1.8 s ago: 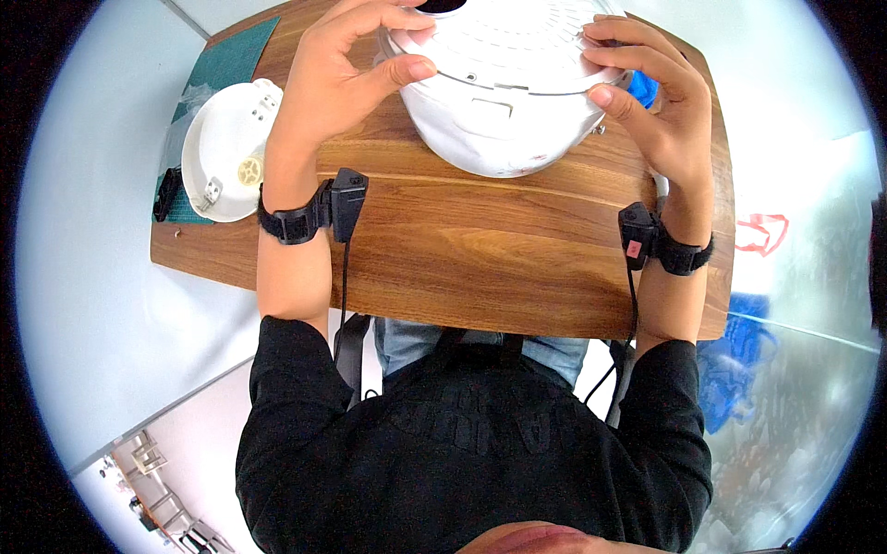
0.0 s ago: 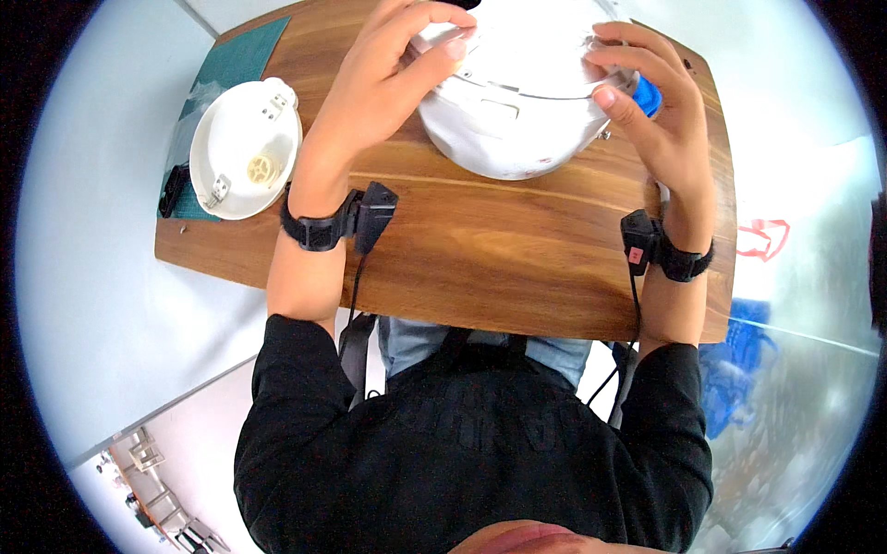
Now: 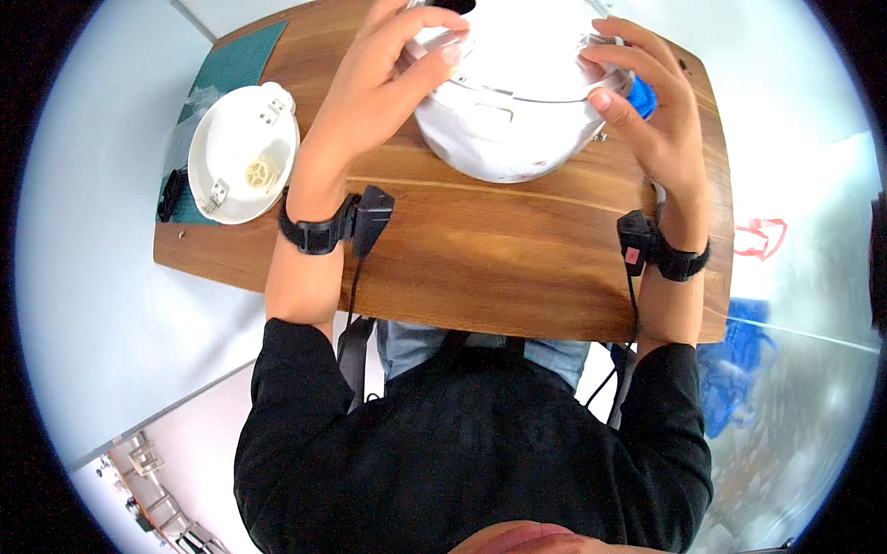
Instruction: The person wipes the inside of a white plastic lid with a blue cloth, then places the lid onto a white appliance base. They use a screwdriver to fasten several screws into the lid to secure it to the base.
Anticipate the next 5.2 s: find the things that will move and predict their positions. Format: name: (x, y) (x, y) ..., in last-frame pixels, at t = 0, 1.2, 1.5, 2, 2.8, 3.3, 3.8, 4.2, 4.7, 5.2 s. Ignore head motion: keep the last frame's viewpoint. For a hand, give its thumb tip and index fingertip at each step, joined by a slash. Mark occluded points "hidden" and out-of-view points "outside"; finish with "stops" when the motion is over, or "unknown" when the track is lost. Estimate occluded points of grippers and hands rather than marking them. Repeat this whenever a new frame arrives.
white rice cooker with round lid: (510, 76) (506, 63) (503, 62) (491, 45) (484, 27) stops
gray-handled screwdriver: (658, 194) hidden hidden hidden (653, 189) (676, 159) (674, 98) (666, 98) (688, 114) (696, 118)
small metal screw: hidden hidden hidden hidden (594, 137) (594, 137) (591, 134) (598, 133) (612, 131) (606, 121)
left hand: (439, 54)/(451, 26) (499, 139)/(483, 90) (494, 144)/(476, 90) (486, 97)/(464, 51) (581, 143)/(576, 129) (571, 149)/(569, 131) (577, 136)/(571, 130) (570, 130)/(566, 129) (583, 126)/(595, 128) (576, 117)/(590, 112)
right hand: (580, 98)/(588, 60) (569, 117)/(599, 26) (565, 121)/(598, 21) (569, 84)/(599, 12) (643, 205)/(669, 198) (682, 186)/(688, 178) (694, 129)/(689, 105) (692, 112)/(696, 97) (741, 85)/(730, 91) (762, 94)/(753, 99)

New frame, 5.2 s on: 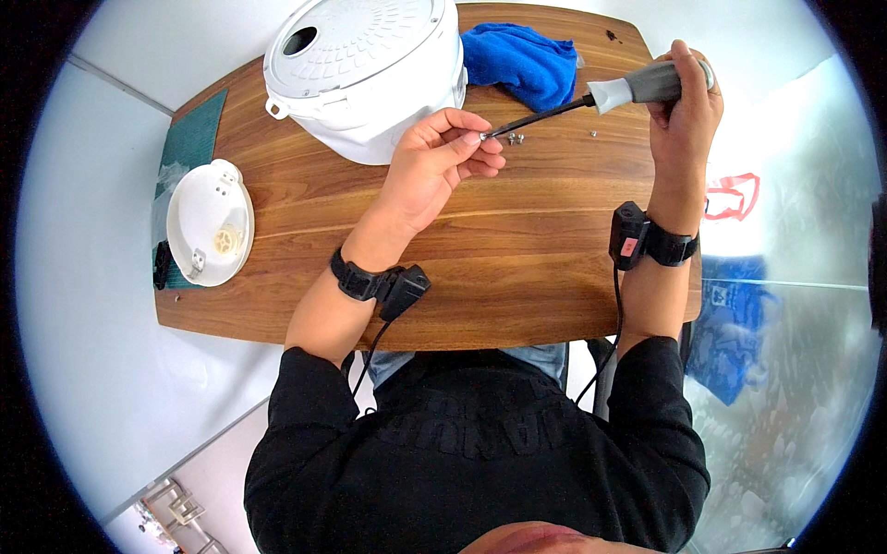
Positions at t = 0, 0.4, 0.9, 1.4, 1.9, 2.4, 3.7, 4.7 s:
gray-handled screwdriver: (607, 96) (592, 97) (547, 95) (345, 0) outside outside (293, 2) outside
small metal screw: (482, 137) (477, 143) (452, 183) (334, 134) (309, 76) (312, 77) hidden hidden
left hand: (470, 134)/(485, 124) (470, 139)/(480, 131) (447, 179)/(466, 163) (354, 130)/(355, 107) (325, 74)/(323, 53) (334, 74)/(332, 55) (336, 58)/(334, 56) (328, 63)/(330, 60)
right hand: (677, 47)/(670, 55) (658, 49)/(651, 45) (597, 23)/(588, 4) outside outside outside (239, 1)/outside (250, 17)/outside

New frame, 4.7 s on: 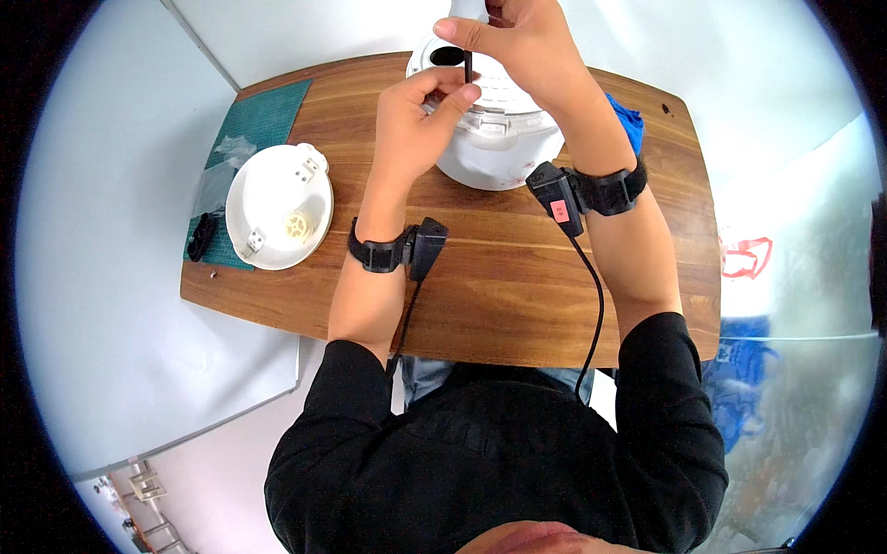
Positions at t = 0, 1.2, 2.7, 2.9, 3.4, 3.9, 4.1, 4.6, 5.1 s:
gray-handled screwdriver: (468, 14) (467, 22) (566, 29) (615, 74) (610, 100) (589, 104) (585, 106) (639, 104) (645, 107)
left hand: (471, 87)/(470, 84) (479, 85)/(476, 80) (507, 125)/(496, 99) (527, 149)/(519, 107) (477, 144)/(484, 110) (507, 153)/(501, 115) (482, 142)/(475, 107) (577, 195)/(577, 188) (581, 194)/(569, 189)
right hand: (437, 18)/outside (446, 11)/outside outside/(552, 4) (618, 56)/(596, 50) (619, 81)/(587, 78) (589, 88)/(565, 80) (580, 93)/(557, 84) (629, 88)/(619, 89) (648, 86)/(641, 98)

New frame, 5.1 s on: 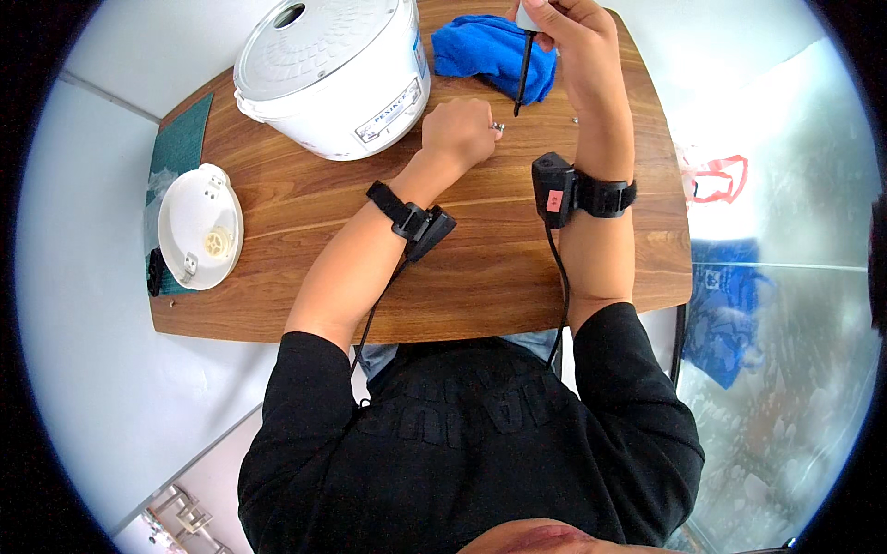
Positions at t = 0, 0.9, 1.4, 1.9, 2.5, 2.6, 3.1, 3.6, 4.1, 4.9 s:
gray-handled screwdriver: (531, 18) (530, 3) (536, 0) outside (514, 1) (500, 8) outside outside outside outside
small metal screw: (493, 126) (463, 111) (461, 103) (454, 100) (450, 111) (448, 121) (325, 73) (344, 65) stops
left hand: (497, 134)/(483, 132) (465, 118)/(457, 114) (462, 111)/(461, 93) (457, 106)/(455, 91) (456, 116)/(452, 94) (453, 126)/(452, 100) (336, 77)/(323, 48) (348, 69)/(336, 44) (343, 67)/(336, 45) (339, 48)/(341, 38)
right hand: outside/(523, 8) outside outside outside outside outside outside outside outside outside

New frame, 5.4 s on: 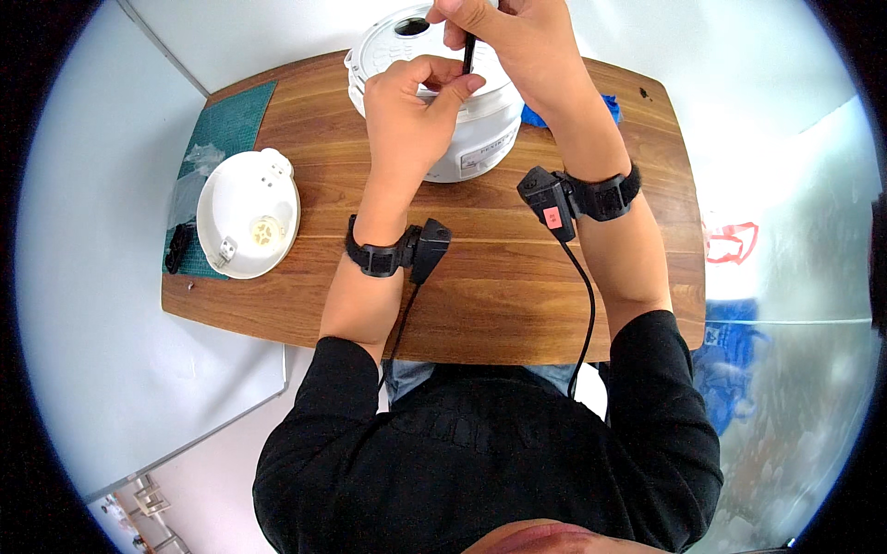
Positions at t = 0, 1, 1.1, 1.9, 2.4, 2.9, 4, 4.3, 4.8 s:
gray-handled screwdriver: (471, 21) (457, 1) outside (465, 4) (462, 7) (454, 8) (490, 1) (559, 19) (528, 83)
left hand: (465, 78)/(462, 71) (476, 82)/(479, 81) (469, 83)/(468, 84) (464, 79)/(463, 77) (463, 74)/(460, 70) (465, 76)/(459, 78) (486, 107)/(471, 89) (469, 108)/(469, 90) (449, 130)/(447, 100)
right hand: outside (442, 2)/outside (440, 2)/outside outside outside outside outside outside (517, 74)/(497, 71)

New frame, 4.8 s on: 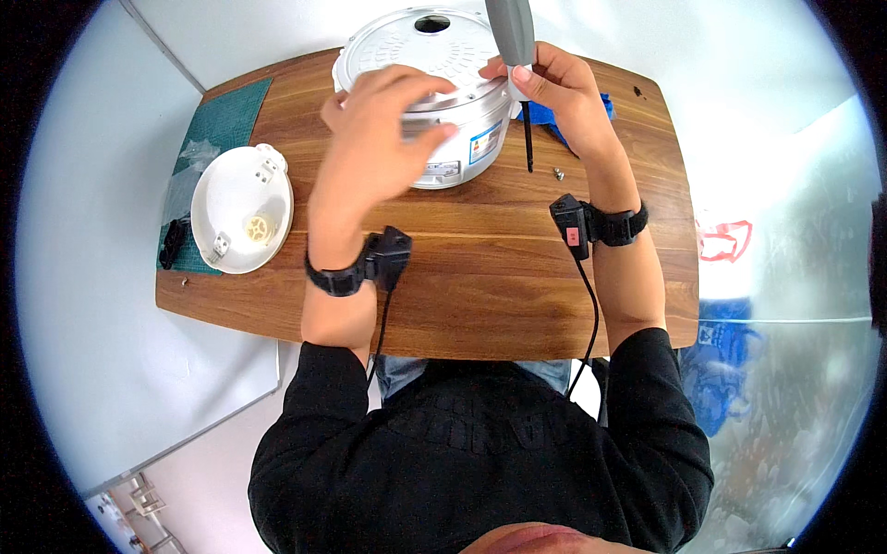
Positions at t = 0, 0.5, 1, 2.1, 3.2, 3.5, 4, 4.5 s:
gray-handled screwdriver: (520, 79) (522, 93) (585, 96) (636, 110) (628, 98) (619, 92) (604, 93) (595, 100)
small metal screw: hidden hidden hidden (543, 174) (550, 167) (535, 157) (522, 155) (520, 161)
left hand: (441, 126)/(439, 96) (425, 122)/(424, 96) (446, 128)/(429, 92) (541, 178)/(540, 167) (546, 167)/(552, 157) (530, 157)/(538, 149) (521, 154)/(525, 148) (514, 159)/(522, 153)
right hand: (509, 70)/(489, 68) (510, 82)/(489, 74) (581, 83)/(561, 75) (633, 91)/(637, 107) (631, 83)/(620, 87) (627, 79)/(613, 80) (610, 83)/(597, 82) (601, 95)/(586, 86)

